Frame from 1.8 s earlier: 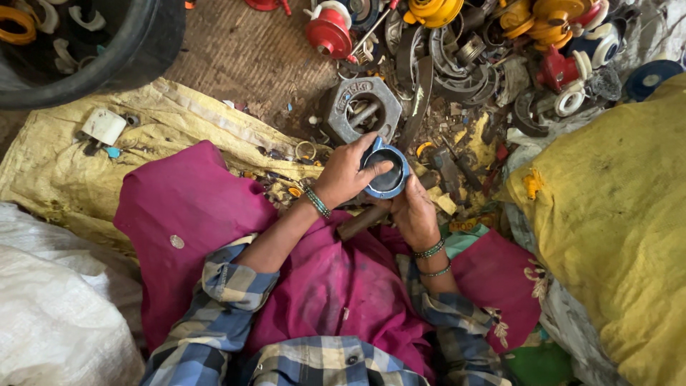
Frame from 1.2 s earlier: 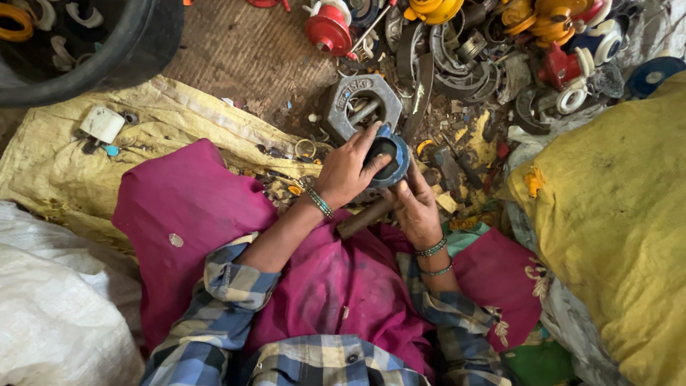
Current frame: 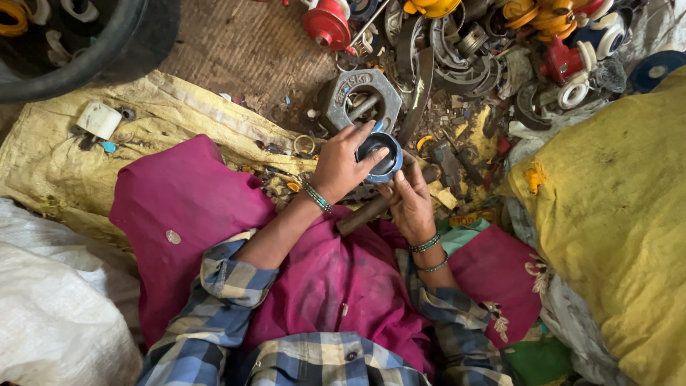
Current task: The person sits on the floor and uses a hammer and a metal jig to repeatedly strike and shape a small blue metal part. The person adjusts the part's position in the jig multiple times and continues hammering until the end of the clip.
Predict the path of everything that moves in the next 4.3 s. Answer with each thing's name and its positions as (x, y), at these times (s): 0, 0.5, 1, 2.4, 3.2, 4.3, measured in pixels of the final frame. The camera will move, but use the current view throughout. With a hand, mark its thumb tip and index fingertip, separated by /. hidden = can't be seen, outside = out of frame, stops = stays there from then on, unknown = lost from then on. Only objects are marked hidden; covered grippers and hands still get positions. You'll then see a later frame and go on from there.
small round blue metal part: (379, 157) (381, 153) (352, 129) (338, 115) (344, 115) (383, 156)
dark-handled screwdriver: hidden hidden hidden (366, 169) (504, 147) (463, 193)
left hand: (386, 151)/(373, 121) (380, 148)/(377, 109) (326, 100)/(360, 107) (334, 101)/(340, 83) (324, 97)/(335, 82) (379, 163)/(388, 140)
right hand: (400, 172)/(397, 150) (401, 175)/(397, 151) (472, 157)/(478, 148) (373, 184)/(377, 168) (500, 161)/(517, 151) (395, 163)/(405, 142)

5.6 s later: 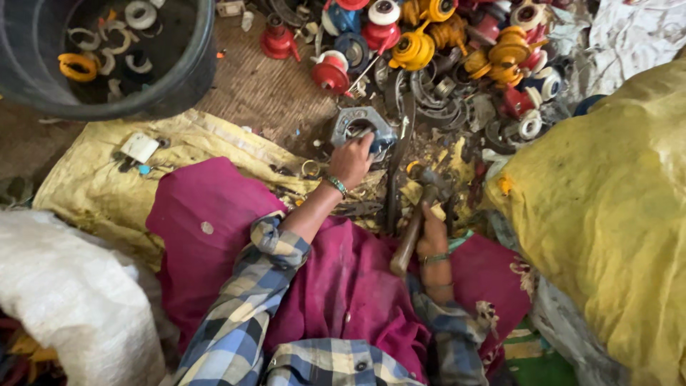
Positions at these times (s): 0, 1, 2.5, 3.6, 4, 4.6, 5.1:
small round blue metal part: (379, 143) (392, 151) stops
hammer with wooden handle: (418, 214) (427, 180) (422, 171) (427, 170) (431, 170) (467, 170) (512, 160)
left hand: (376, 153)/(374, 132) (376, 153)/(376, 153) (374, 153)/(373, 153) (377, 159)/(375, 155) (373, 163)/(373, 157) (377, 163)/(375, 161) (373, 158)/(372, 155)
right hand: (422, 196)/(413, 199) (415, 207)/(430, 192) (420, 199)/(428, 191) (425, 204)/(434, 193) (423, 206)/(438, 191) (442, 204)/(451, 191) (479, 210)/(499, 193)

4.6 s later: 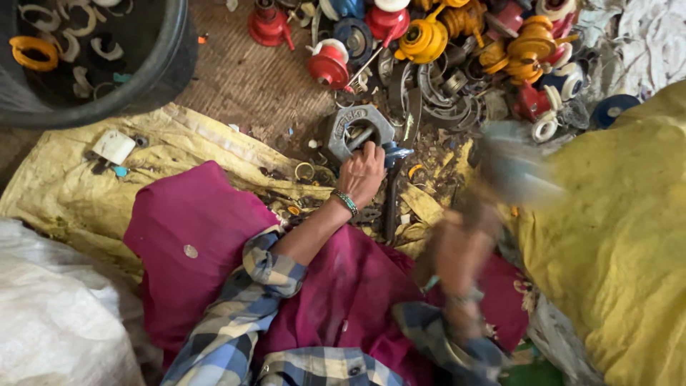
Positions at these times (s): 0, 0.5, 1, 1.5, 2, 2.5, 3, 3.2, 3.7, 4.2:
small round blue metal part: (393, 152) (390, 149) (391, 167) (380, 149) (380, 144) (379, 148) (380, 139) (377, 146) (380, 147) (375, 135)
hammer with wooden handle: (482, 209) (533, 217) (455, 213) (418, 213) stops
left hand: (377, 159)/(376, 156) (373, 153)/(372, 150) (376, 168)/(377, 159) (370, 157)/(367, 134) (374, 150)/(365, 132) (368, 159)/(371, 130) (369, 148)/(382, 127) (361, 156)/(379, 133) (373, 153)/(375, 131) (375, 145)/(374, 121)
right hand: (445, 213)/(456, 199) (486, 229)/(509, 210) (445, 210)/(446, 201) (415, 209)/(411, 211) (416, 208)/(412, 210) (415, 207)/(412, 208) (412, 210)/(411, 211) stops

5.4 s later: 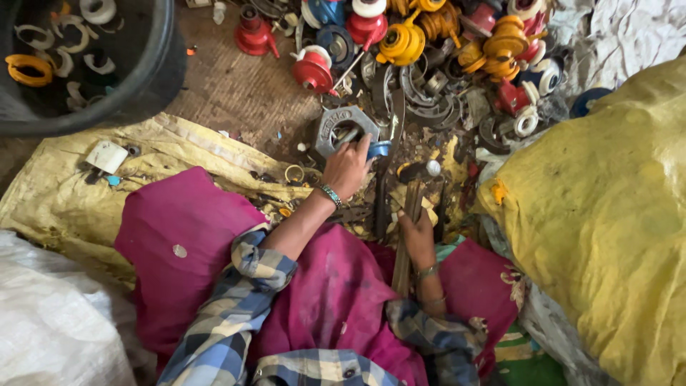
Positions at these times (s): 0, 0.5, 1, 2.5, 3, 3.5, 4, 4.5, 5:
hammer with wooden handle: (411, 212) (415, 208) (413, 199) (477, 200) (432, 199) (407, 197) (514, 213) (459, 197) (423, 207)
left hand: (371, 161)/(369, 134) (374, 159)/(371, 136) (378, 169)/(377, 140) (378, 171)/(377, 141) (377, 167)/(375, 135) (377, 168)/(371, 137) (376, 173)/(375, 143) (365, 152)/(360, 132) (364, 132)/(360, 126)
right hand: (400, 212)/(405, 212) (400, 217)/(419, 198) (397, 211)/(416, 194) (448, 219)/(466, 203) (417, 207)/(427, 195) (403, 198)/(421, 177) (457, 221)/(472, 207) (440, 206)/(455, 193) (415, 202)/(420, 203)

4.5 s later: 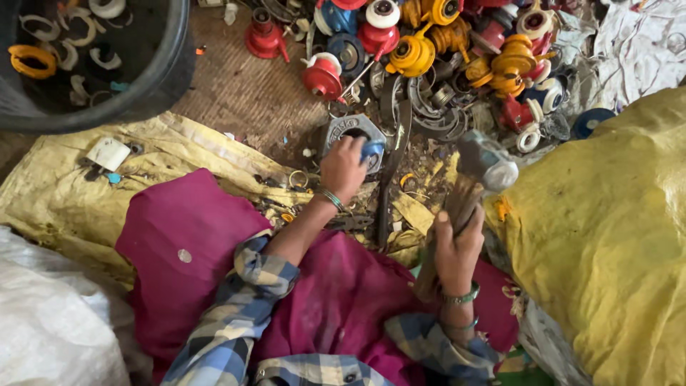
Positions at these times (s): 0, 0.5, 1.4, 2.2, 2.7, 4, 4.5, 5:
small round blue metal part: (372, 149) (375, 158) (393, 205) (393, 206) (403, 207) (396, 201) (397, 206) (395, 207)
hammer with wooden handle: (461, 209) (422, 216) (395, 239) stops
left hand: (368, 159)/(364, 139) (369, 140)/(365, 133) (395, 197)/(402, 176) (395, 198)/(400, 179) (401, 206)/(406, 182) (401, 199)/(395, 176) (391, 200)/(396, 182) (388, 201)/(388, 187)
right hand: (442, 218)/(457, 205) (415, 211)/(420, 211) (391, 212)/(393, 201) (393, 212)/(397, 197) (402, 212)/(410, 199) (399, 210)/(407, 197) stops

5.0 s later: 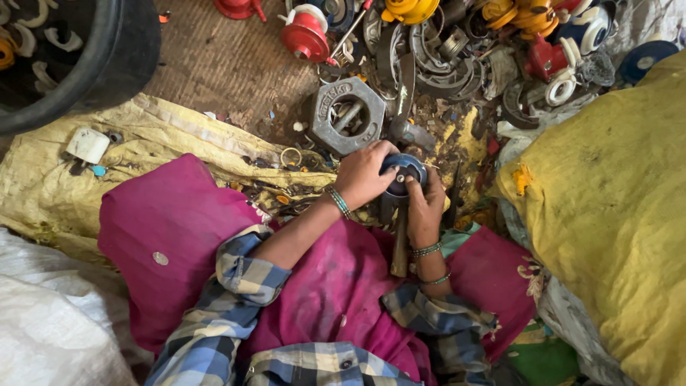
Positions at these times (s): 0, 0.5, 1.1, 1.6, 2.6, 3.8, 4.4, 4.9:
small round blue metal part: (403, 175) (398, 175) (397, 173) (410, 175) (407, 171) (405, 175) (415, 168) (379, 125)
left hand: (395, 168)/(394, 152) (400, 160)/(397, 145) (404, 159)/(399, 142) (396, 178)/(409, 165) (397, 167)/(398, 163) (399, 184)/(402, 158) (389, 171)/(419, 140) (369, 131)/(364, 118)
right hand: (410, 177)/(412, 166) (405, 175)/(409, 158) (423, 173)/(416, 159) (444, 169)/(418, 167) (422, 180)/(416, 165) (410, 187)/(414, 162) (444, 171)/(428, 163) (428, 171)/(424, 165)

